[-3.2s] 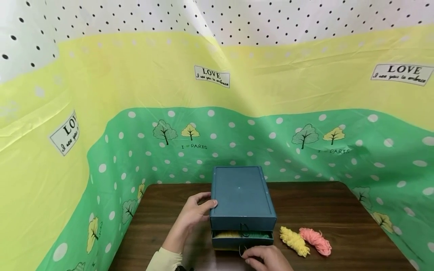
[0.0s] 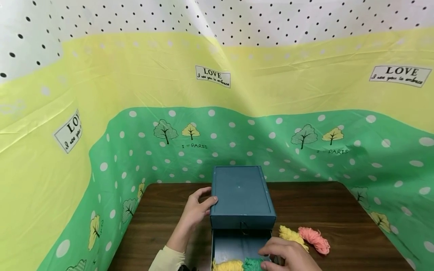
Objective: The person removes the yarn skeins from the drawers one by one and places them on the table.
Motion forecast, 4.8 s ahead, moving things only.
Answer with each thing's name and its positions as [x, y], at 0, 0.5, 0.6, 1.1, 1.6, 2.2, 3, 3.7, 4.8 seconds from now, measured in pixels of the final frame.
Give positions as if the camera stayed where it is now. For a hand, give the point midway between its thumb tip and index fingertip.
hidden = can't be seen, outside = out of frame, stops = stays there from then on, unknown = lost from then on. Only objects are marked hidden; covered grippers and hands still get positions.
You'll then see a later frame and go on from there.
green yarn skein: [253, 265] [253, 265] [253, 265] [250, 263] [251, 263] [251, 261] [270, 251] [296, 243] [329, 236]
right hand: [267, 261] [259, 259] [258, 260] [253, 265] [252, 270] [252, 262] [266, 244] [295, 235] [329, 227]

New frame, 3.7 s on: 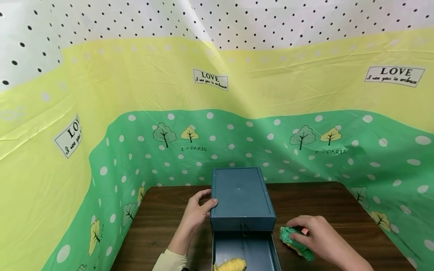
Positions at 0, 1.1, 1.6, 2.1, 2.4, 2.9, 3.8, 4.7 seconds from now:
green yarn skein: [296, 243] [329, 236] [337, 240] [336, 243] stops
right hand: [294, 235] [329, 227] [337, 232] [334, 236] [334, 234] [328, 225] [296, 226] [272, 237]

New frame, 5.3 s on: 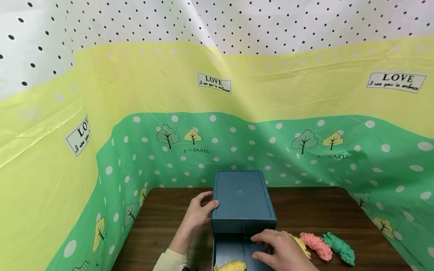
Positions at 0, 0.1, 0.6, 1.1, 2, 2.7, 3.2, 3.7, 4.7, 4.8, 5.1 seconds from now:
yellow yarn skein: [231, 267] [231, 267] [231, 267] [231, 267] [231, 266] [236, 263] [248, 256] [264, 248] [294, 249] [294, 251] [295, 257]
right hand: [259, 252] [257, 254] [247, 262] [242, 265] [239, 269] [246, 265] [261, 258] [279, 251] [312, 254] [311, 256] [310, 262]

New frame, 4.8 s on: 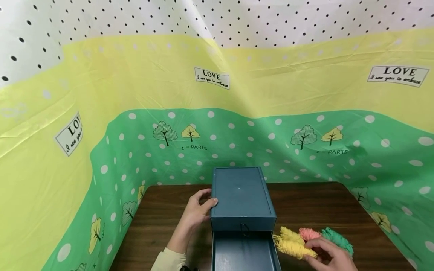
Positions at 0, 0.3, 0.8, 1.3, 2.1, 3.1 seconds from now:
yellow yarn skein: [294, 248] [294, 253] [293, 258] stops
right hand: [311, 252] [310, 258] [308, 262] [308, 263] [309, 259] [291, 254]

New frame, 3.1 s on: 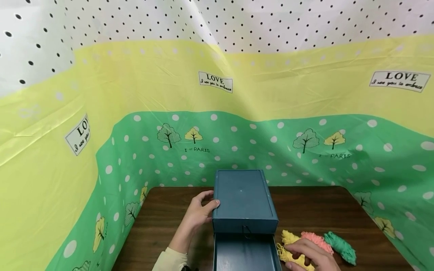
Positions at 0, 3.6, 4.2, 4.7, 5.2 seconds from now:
blue plastic drawer: [246, 255] hidden hidden [246, 250] [244, 241]

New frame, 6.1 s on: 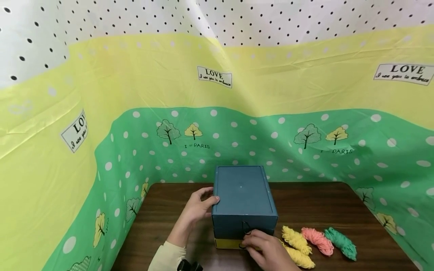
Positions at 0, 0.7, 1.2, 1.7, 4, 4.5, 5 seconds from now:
yellow plastic drawer: [241, 244] [241, 244] [243, 245] [242, 245] [243, 256] stops

